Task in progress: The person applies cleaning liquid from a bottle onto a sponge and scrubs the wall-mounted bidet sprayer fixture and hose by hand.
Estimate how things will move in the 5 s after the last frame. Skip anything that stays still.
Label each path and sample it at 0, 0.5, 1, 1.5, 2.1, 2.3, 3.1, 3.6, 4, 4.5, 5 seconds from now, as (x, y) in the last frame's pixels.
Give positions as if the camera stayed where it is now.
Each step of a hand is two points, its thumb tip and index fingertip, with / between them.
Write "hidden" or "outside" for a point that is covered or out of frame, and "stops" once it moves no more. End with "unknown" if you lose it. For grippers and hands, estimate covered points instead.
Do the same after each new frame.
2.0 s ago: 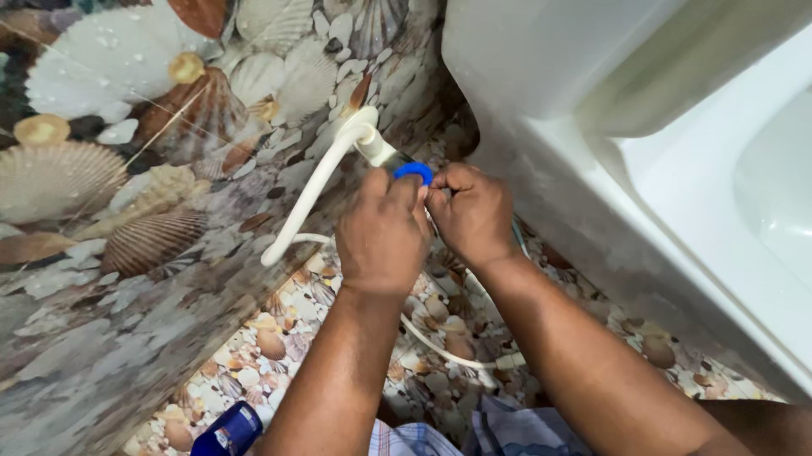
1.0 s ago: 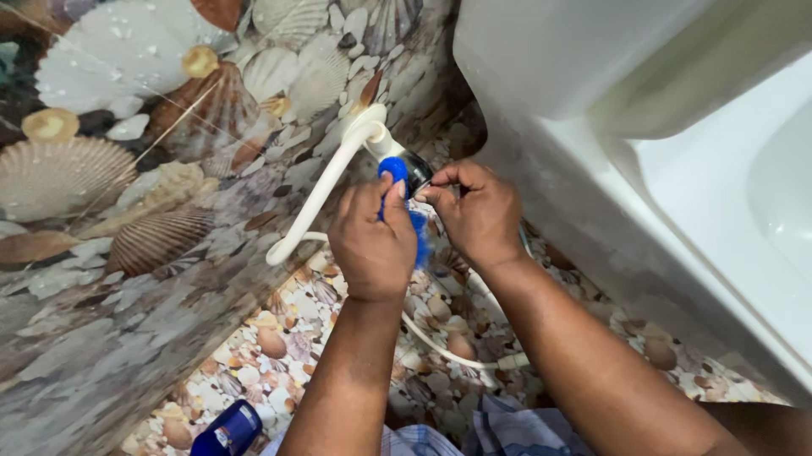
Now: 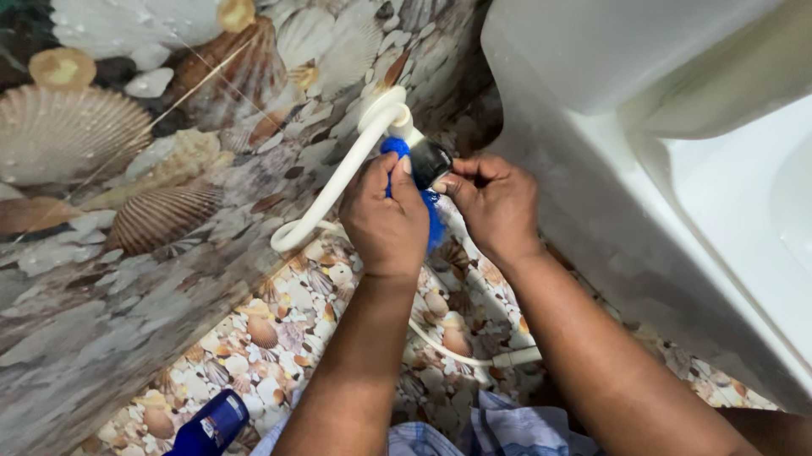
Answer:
blue mesh scrubbing sponge: (426, 209) (410, 184) (421, 144) (411, 222) (416, 155) (427, 189) (403, 145) (404, 172) (412, 209) (416, 176) (417, 147)
left hand: (400, 173)/(394, 168) (415, 186)/(410, 179) (430, 166)/(426, 154) (399, 192)/(387, 176) (414, 181)/(407, 168) (427, 198)/(425, 195) (408, 161)/(407, 157) (410, 187)/(401, 173) (410, 204)/(402, 193) (425, 193)/(417, 182) (426, 168)/(419, 165)
right hand: (445, 182)/(455, 170) (445, 183)/(454, 175) (445, 185)/(454, 175) (440, 189)/(449, 176) (445, 181)/(447, 187) (446, 179)/(445, 181) (443, 184)/(446, 185) (438, 186)/(466, 129) (441, 183)/(442, 152) stops

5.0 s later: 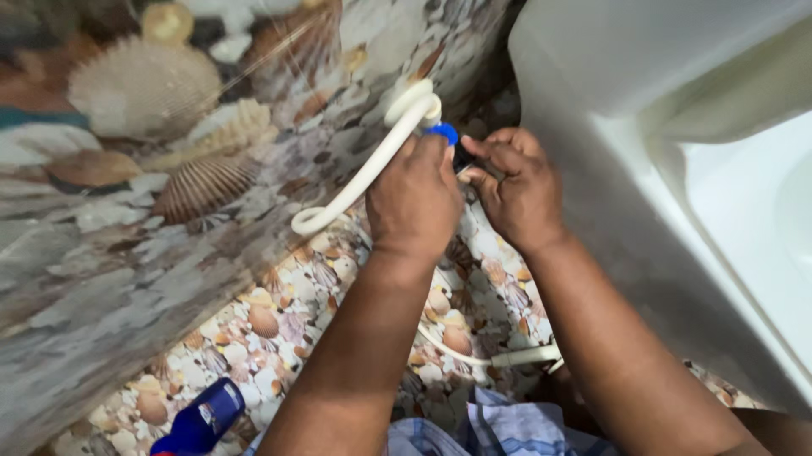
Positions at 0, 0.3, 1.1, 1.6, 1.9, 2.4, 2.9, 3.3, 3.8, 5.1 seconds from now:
blue mesh scrubbing sponge: (443, 134) (446, 213) (449, 210) (449, 185) (451, 124) (485, 238) (456, 219) (462, 225) (465, 232) (467, 237)
left hand: (450, 155)/(443, 152) (428, 156)/(425, 156) (432, 175)/(426, 172) (454, 195)/(449, 192) (458, 149)/(455, 136) (457, 197)/(457, 199) (419, 168)/(427, 156) (426, 168)/(440, 151) (420, 182)/(438, 169) (422, 181)/(441, 172)

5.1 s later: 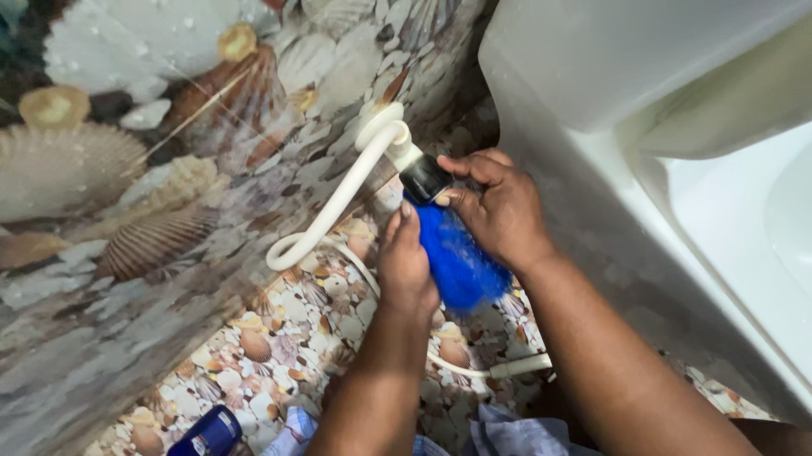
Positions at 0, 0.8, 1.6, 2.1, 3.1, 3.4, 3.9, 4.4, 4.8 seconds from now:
blue mesh scrubbing sponge: (453, 255) (449, 260) (436, 249) (435, 236) (437, 236) (424, 239) (422, 240) (429, 233) (467, 205)
left hand: (403, 200)/(423, 190) (416, 212)/(434, 211) (390, 195)/(384, 195) (396, 181)/(406, 171) (412, 163)/(424, 156) (408, 160)/(421, 159) (417, 163)/(429, 164) (412, 164)/(428, 158) (409, 167)/(420, 157)
right hand: (444, 201)/(443, 163) (451, 219)/(445, 174) (458, 202)/(437, 192) (447, 184)/(423, 173) (435, 201)/(451, 200) (442, 195)/(447, 191) (423, 202)/(437, 194) (447, 190)/(450, 179) (443, 155)/(444, 133)

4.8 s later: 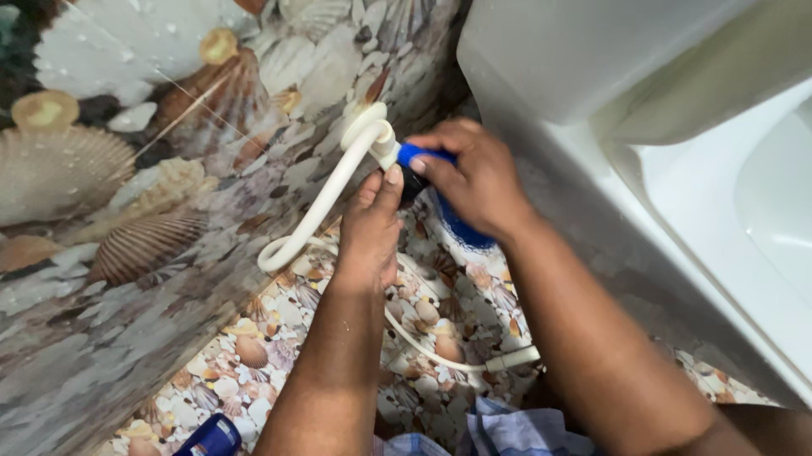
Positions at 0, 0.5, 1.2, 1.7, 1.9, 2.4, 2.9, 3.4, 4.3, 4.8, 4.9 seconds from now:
blue mesh scrubbing sponge: (447, 205) (398, 173) (463, 209) (434, 188) (409, 177) (502, 160) (507, 171) (461, 227) (441, 217) (436, 233) (441, 232)
left hand: (392, 171)/(403, 161) (387, 175)/(399, 169) (377, 174)/(395, 170) (399, 179)/(407, 163) (401, 188)/(405, 162) (405, 194)/(395, 160) (399, 189)/(392, 165) (383, 182)/(391, 169) (381, 178)/(390, 167) (378, 179)/(379, 170) (378, 181)/(379, 169)
right hand: (421, 158)/(421, 138) (406, 167)/(408, 158) (455, 153)/(450, 144) (417, 173)/(416, 156) (408, 189)/(404, 167) (394, 174)/(411, 170) (391, 191)/(397, 180) (432, 178)/(440, 165) (433, 154)/(423, 153) (428, 167)/(418, 168) (432, 176)/(424, 175)

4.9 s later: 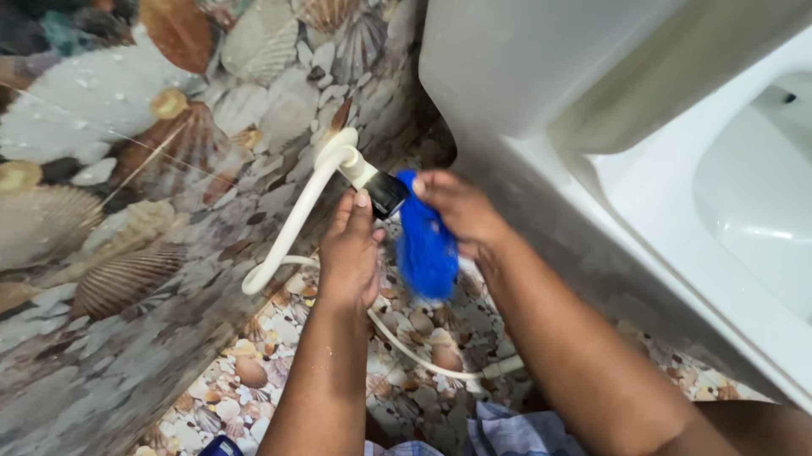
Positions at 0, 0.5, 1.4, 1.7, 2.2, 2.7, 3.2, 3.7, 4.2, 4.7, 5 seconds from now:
blue mesh scrubbing sponge: (425, 241) (431, 214) (411, 201) (390, 173) (363, 169) (329, 211) (319, 183) (340, 171) (345, 161) (371, 217) (352, 165)
left hand: (360, 197)/(363, 185) (355, 195)/(341, 175) (362, 211)/(351, 185) (360, 219)/(353, 196) (336, 204)/(333, 187) (320, 221)/(305, 210) (333, 204)/(316, 192) (318, 164)/(315, 157) (357, 191)/(339, 165) (349, 175)/(355, 127) (356, 175)/(340, 145)
right hand: (412, 188)/(405, 187) (378, 166)/(378, 160) (353, 153)/(351, 155) (360, 144)/(369, 135) (355, 151)/(359, 147) (344, 185)/(330, 183) (329, 185)/(317, 186) (442, 248)/(433, 248) (453, 247)/(442, 247) (437, 258)/(429, 260) (428, 269)/(420, 267)

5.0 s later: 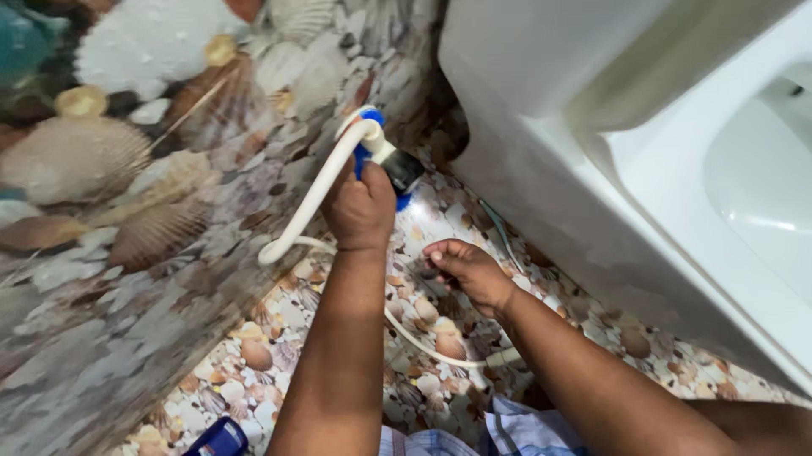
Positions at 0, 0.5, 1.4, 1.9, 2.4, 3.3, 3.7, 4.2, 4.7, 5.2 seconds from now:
blue mesh scrubbing sponge: (370, 155) (396, 196) (413, 199) (433, 201) (393, 200) (399, 203) (411, 199) (382, 189) (398, 165) (430, 276)
left hand: (374, 165)/(360, 136) (376, 182)/(361, 153) (368, 156)/(363, 161) (380, 161)/(380, 151) (352, 161)/(344, 153) (355, 164)/(347, 155) (359, 162)/(349, 163) (382, 188)/(371, 174) (398, 184)/(401, 161) (394, 235)/(387, 231)
right hand: (437, 262)/(429, 260) (456, 247)/(448, 249) (547, 365)/(531, 342) (576, 361)/(555, 339) (598, 352)/(578, 333) (608, 373)/(583, 347) (601, 364)/(575, 339) (587, 365)/(566, 345) (590, 378)/(570, 360) (510, 276)/(498, 262)

